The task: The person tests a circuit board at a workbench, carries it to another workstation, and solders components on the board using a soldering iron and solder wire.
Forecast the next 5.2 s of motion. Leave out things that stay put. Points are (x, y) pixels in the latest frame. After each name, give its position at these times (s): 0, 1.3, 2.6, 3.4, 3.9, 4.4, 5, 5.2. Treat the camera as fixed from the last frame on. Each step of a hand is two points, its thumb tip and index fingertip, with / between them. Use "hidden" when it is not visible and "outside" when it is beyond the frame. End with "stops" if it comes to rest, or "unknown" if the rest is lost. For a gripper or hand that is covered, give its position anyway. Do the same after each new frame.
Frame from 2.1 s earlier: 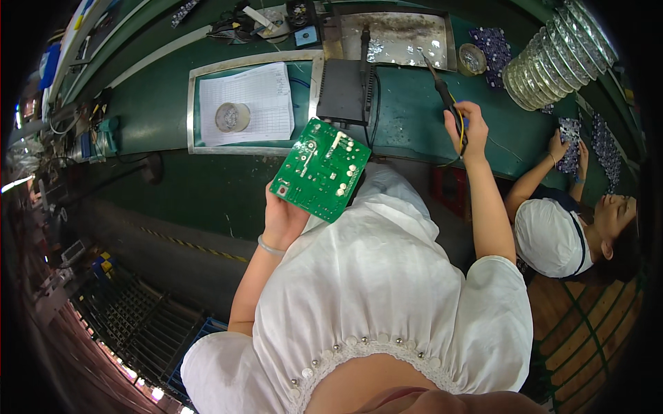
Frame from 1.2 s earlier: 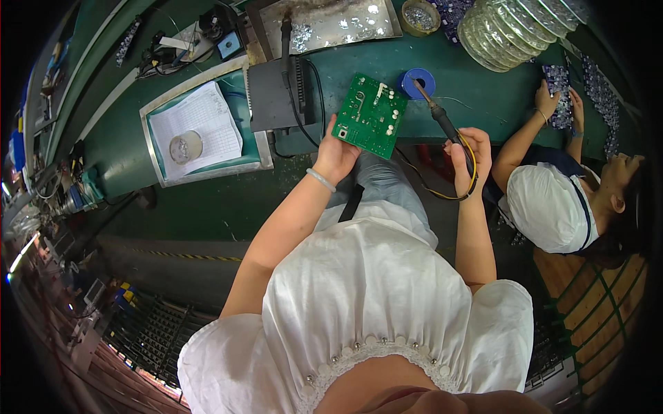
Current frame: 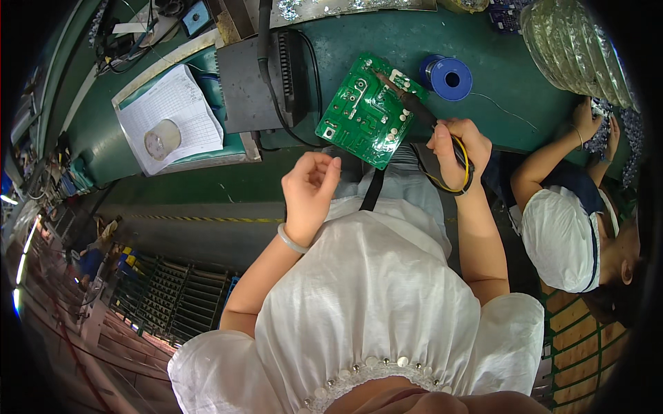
green circuit board: (371, 110) (377, 116) (377, 116) (377, 116) (375, 113) (386, 57) outside outside
soldering iron with yellow wire: (423, 112) hidden (441, 121) (454, 114) (481, 117) (521, 93) (500, 40) (499, 37)
left hand: (337, 163)/(332, 160) (371, 168)/(334, 115) (372, 166)/(336, 114) (371, 167)/(336, 117) (357, 162)/(332, 111) (336, 104)/(318, 18) outside outside

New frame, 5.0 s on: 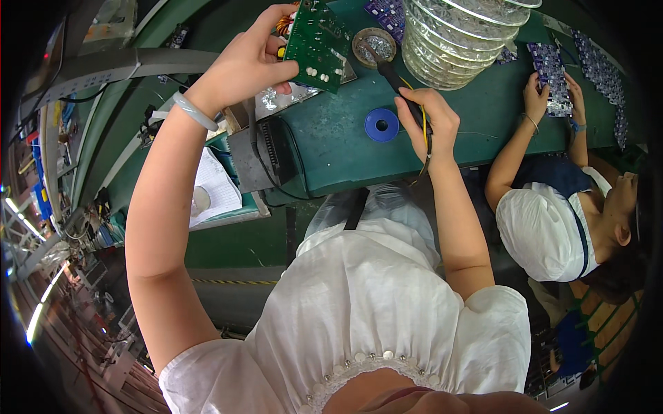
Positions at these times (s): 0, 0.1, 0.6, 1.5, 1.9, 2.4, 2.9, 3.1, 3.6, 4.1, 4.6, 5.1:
green circuit board: (316, 46) (319, 45) (322, 44) (320, 152) (315, 169) (317, 172) (321, 174) (322, 175) (329, 167) (316, 132) (327, 69) (305, 140)
soldering iron with yellow wire: (395, 81) (393, 79) (393, 75) (421, 166) (413, 178) (404, 177) (407, 178) (406, 176) (424, 143) (440, 136) (428, 143) (442, 189)
left hand: (297, 67)/(306, 18) (301, 67)/(312, 17) (303, 70)/(317, 17) (305, 202)/(276, 158) (307, 221)/(270, 182) (309, 224)/(272, 185) (313, 226)/(279, 187) (314, 226)/(281, 185) (320, 213)/(292, 173) (312, 174)/(283, 133) (309, 108)/(300, 58) (285, 188)/(259, 141)
right hand: (400, 102)/(405, 93) (397, 101)/(400, 92) (396, 97)/(398, 87) (448, 187)/(449, 188) (450, 198)/(452, 198) (438, 196)/(440, 195) (437, 195)/(441, 198) (437, 188)/(440, 194) (459, 156)/(457, 164) (470, 154)/(467, 160) (444, 164)/(446, 169) (454, 227)/(463, 214)

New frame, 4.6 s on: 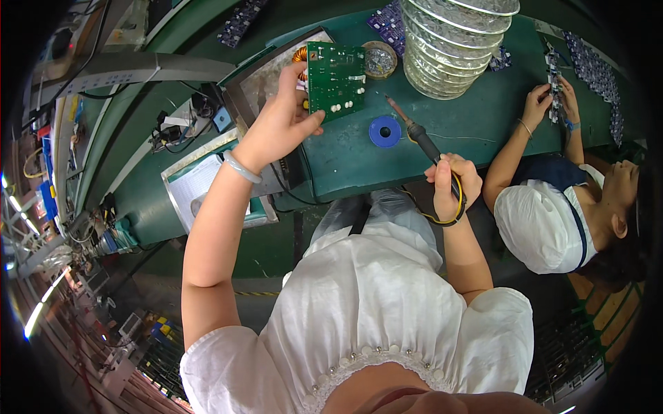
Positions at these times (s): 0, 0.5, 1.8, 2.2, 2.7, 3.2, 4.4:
green circuit board: (335, 80) (315, 145) (344, 177) (349, 176) stops
soldering iron with yellow wire: (427, 145) (442, 184) (402, 184) (395, 170) stops
left hand: (319, 115)/(310, 70) (296, 190)/(272, 147) (336, 211)/(317, 185) (341, 206)/(321, 180) (348, 217)/(318, 181) stops
right hand: (442, 164)/(444, 168) (454, 219)/(462, 207) (420, 198)/(422, 198) (410, 177)/(414, 184) (413, 171)/(418, 182) (412, 169)/(418, 181) (407, 170)/(412, 179)

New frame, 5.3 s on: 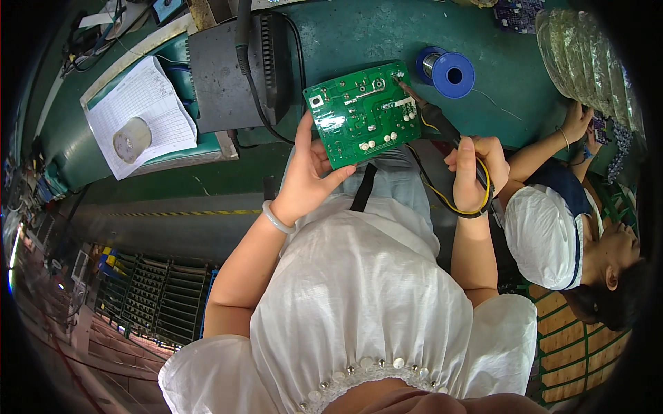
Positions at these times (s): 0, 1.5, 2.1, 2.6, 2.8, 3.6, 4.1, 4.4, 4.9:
green circuit board: (363, 114) (363, 115) (364, 114) (365, 112) (361, 109) (359, 86) (357, 87) (357, 90) (354, 92)
soldering iron with yellow wire: (441, 123) (442, 126) (508, 91) (510, 52) (510, 54) (406, 22) (400, 27) stops
left hand: (353, 170)/(315, 107) (352, 169)/(315, 108) (352, 168)/(316, 108) (352, 165)/(315, 106) (352, 161)/(313, 105) (355, 134)/(312, 83) (353, 133)/(306, 86) (356, 150)/(308, 95) (355, 152)/(308, 100)
right hand: (463, 139)/(464, 151) (458, 144)/(464, 154) (517, 124)/(516, 129) (512, 69)/(510, 72) (509, 74)/(509, 77) (422, 64)/(402, 36) (425, 63)/(404, 37) (426, 67)/(410, 44) (411, 49)/(400, 35)

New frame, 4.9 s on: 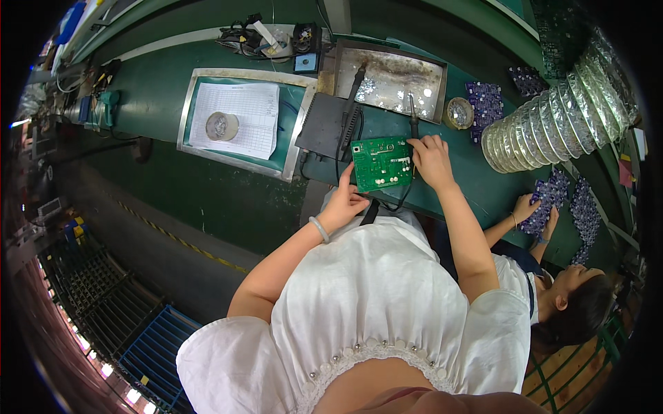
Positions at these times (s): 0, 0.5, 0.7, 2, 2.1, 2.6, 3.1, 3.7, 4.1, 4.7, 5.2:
piece of solder wire: hidden hidden hidden (264, 125) (261, 126) (254, 138) (248, 142) (250, 142) (255, 147) (265, 150) (270, 148)
left hand: (369, 203)/(352, 164) (361, 207)/(346, 172) (348, 205)/(343, 180) (252, 105)/(264, 101) (250, 107)/(262, 102) (242, 117)/(253, 110) (240, 118)/(251, 112) (242, 122)/(254, 116) (248, 127)/(260, 122) (263, 144)/(268, 149) (266, 141)/(271, 147)
right hand: (417, 151)/(413, 142) (416, 152)/(410, 138) (420, 152)/(416, 135) (275, 153)/(276, 155) (272, 156)/(273, 159) (264, 168)/(266, 172) (255, 178)/(258, 183) (257, 160)/(257, 162) (261, 156)/(262, 160) (270, 151)/(269, 156) (273, 150)/(274, 155)

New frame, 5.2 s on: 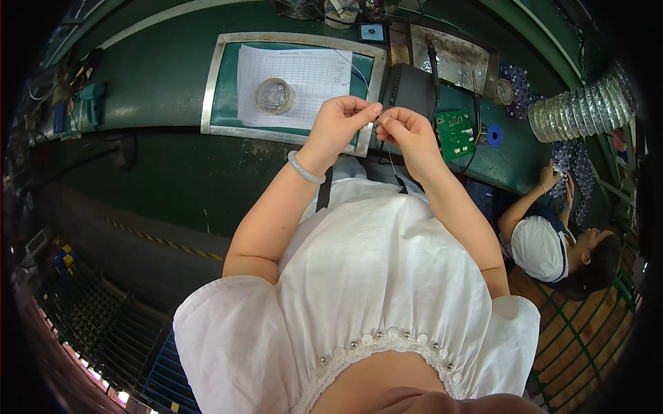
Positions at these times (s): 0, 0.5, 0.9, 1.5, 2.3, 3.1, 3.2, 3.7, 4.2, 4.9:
piece of solder wire: (379, 116) (377, 119) (373, 113) (375, 110) (376, 109) (355, 95) (355, 88) (358, 84) (360, 75) (436, 137)
left hand: (380, 108)/(379, 115) (376, 112)/(375, 115) (371, 110)/(371, 111) (375, 103)/(371, 103) (374, 102)/(370, 100) (345, 95)/(350, 94) (346, 89)/(350, 88) (353, 79)/(352, 77) (347, 72)/(348, 70) (424, 145)/(424, 142)
right hand: (383, 119)/(379, 125) (378, 118)/(374, 126) (372, 110)/(373, 120) (371, 110)/(373, 117) (374, 106)/(375, 116) (361, 106)/(363, 101) (360, 100)/(365, 96) (363, 89)/(365, 91) (372, 83)/(370, 82) (455, 135)/(450, 131)

